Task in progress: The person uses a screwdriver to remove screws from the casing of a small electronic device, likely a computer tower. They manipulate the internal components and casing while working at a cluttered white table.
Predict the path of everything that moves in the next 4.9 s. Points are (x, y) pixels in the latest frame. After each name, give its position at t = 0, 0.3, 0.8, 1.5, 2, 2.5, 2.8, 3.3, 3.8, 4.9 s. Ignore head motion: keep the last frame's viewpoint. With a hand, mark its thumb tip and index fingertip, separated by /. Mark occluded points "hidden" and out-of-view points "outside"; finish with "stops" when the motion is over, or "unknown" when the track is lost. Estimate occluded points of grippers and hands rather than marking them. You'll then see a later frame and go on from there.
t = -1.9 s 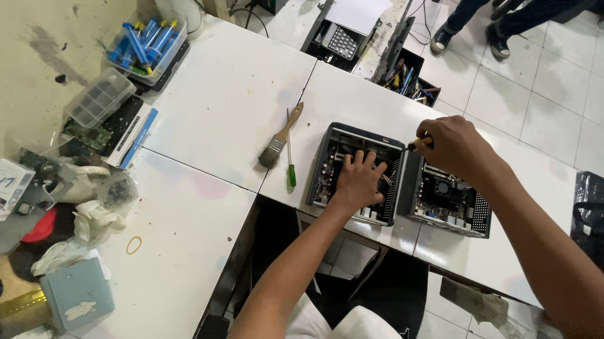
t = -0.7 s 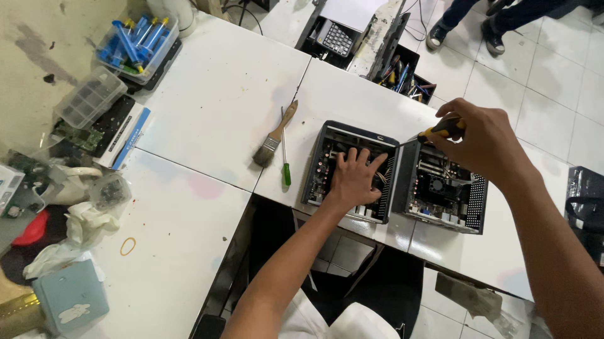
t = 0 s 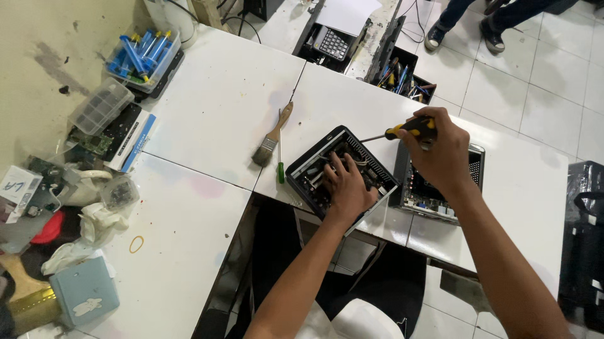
yellow and black screwdriver: (402, 131) (376, 131) (361, 124) (356, 126) (349, 127) (349, 130) (349, 128) (352, 130) (352, 132) (356, 129)
left hand: (372, 189)/(347, 156) (358, 189)/(349, 155) (367, 188)/(352, 157) stops
right hand: (402, 131)/(419, 116) (374, 131)/(388, 117) (359, 126)/(366, 109) (352, 128)/(359, 112) (348, 128)/(345, 119) (342, 131)/(356, 126) (349, 138)/(349, 120) (356, 140)/(351, 125) (354, 130)/(359, 124) (358, 135)/(353, 128)

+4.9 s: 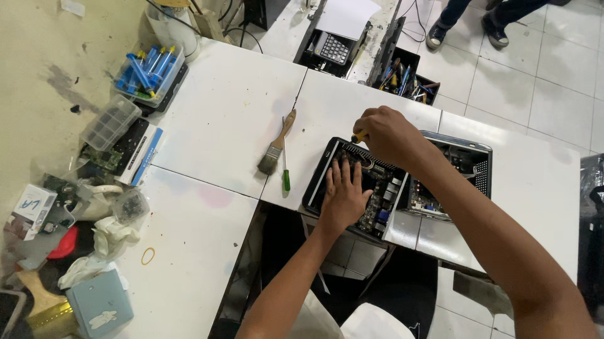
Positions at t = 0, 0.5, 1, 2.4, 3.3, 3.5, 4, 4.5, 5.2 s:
yellow and black screwdriver: (360, 136) (358, 137) (360, 137) (366, 140) (367, 142) (364, 142) (366, 142) (360, 143) (374, 142)
right hand: (362, 142)/(357, 135) (361, 142)/(354, 134) (365, 143)/(357, 135) (369, 144)/(366, 136) (371, 147)/(368, 140) (366, 148)/(363, 140) (370, 145)/(367, 137) (360, 147)/(355, 141) (378, 145)/(374, 137)

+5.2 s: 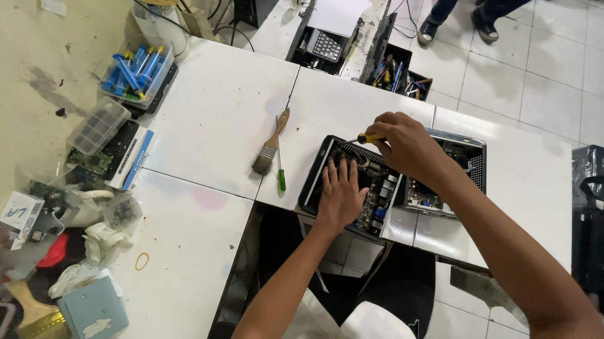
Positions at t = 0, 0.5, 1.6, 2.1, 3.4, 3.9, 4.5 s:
yellow and black screwdriver: (369, 138) (367, 142) (354, 144) (352, 142) (354, 142) (359, 141) (342, 120)
right hand: (373, 142)/(369, 134) (370, 145)/(365, 140) (355, 147)/(353, 142) (355, 149)/(351, 143) (355, 147)/(354, 142) (364, 146)/(360, 139) (347, 123)/(341, 115)

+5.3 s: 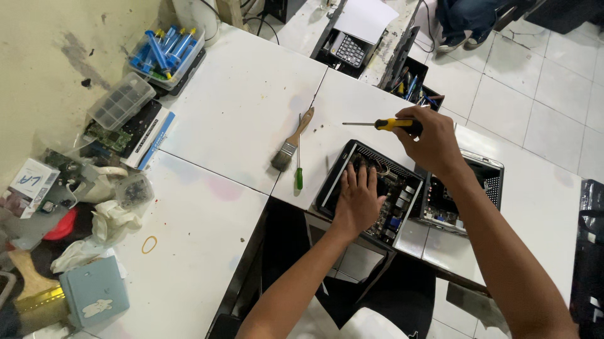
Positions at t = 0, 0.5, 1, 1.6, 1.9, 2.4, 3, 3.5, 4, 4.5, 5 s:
yellow and black screwdriver: (388, 124) (440, 148) (480, 180) (443, 167) (440, 164) (425, 162) (418, 159) (416, 158) (414, 156) (413, 157) (409, 155)
open black mini computer case: (369, 193) (369, 196) (370, 196) (371, 200) (369, 197) (367, 206) stops
left hand: (385, 196)/(373, 169) (387, 198)/(372, 170) (388, 197)/(370, 172) (388, 204)/(367, 175) (384, 205)/(387, 179) (382, 199)/(372, 179) stops
right hand: (399, 130)/(398, 115) (446, 146)/(462, 135) (490, 180)/(509, 172) (442, 170)/(457, 160) (439, 164)/(451, 154) (425, 161)/(436, 150) (418, 162)/(430, 150) (413, 159)/(425, 147) (412, 159)/(422, 145) (411, 148)/(420, 154) (412, 150)/(412, 149)

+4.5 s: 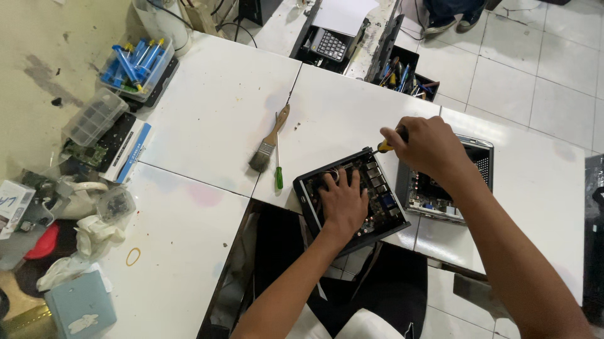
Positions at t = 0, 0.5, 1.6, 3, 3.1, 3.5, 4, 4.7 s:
left hand: (365, 190)/(354, 171) (365, 190)/(355, 171) (368, 191)/(359, 171) (365, 186)/(361, 170) (365, 187)/(360, 169) (366, 187)/(361, 170) (366, 187)/(361, 170) (372, 191)/(366, 167)
right hand: (384, 134)/(396, 140) (387, 137)/(389, 135) (392, 141)/(404, 144) (386, 132)/(381, 109) (388, 137)/(393, 116) (392, 147)/(390, 146) (391, 140)/(410, 136) (386, 142)/(396, 120)

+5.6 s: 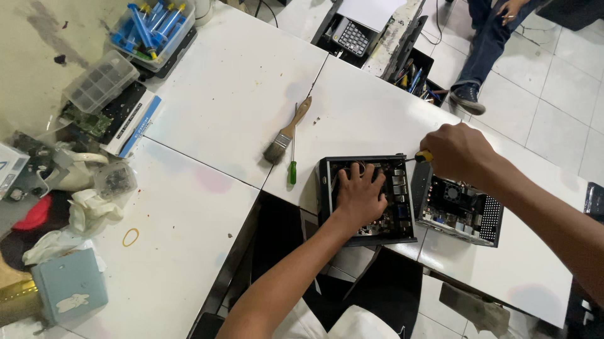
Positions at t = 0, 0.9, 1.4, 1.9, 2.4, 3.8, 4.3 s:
yellow and black screwdriver: (425, 155) (414, 156) (426, 169) (424, 157) (424, 159) (423, 155) (443, 142)
left hand: (383, 197)/(380, 175) (383, 196)/(380, 176) (382, 195)/(380, 174) (382, 196)/(379, 176) (383, 199)/(380, 175) (399, 166)/(398, 137) (463, 157)/(445, 157)
right hand: (444, 156)/(428, 155) (413, 154)/(422, 156) (428, 168)/(445, 184) (428, 165)/(434, 159) (435, 163)/(428, 153) (420, 150)/(431, 134) (464, 168)/(475, 163)

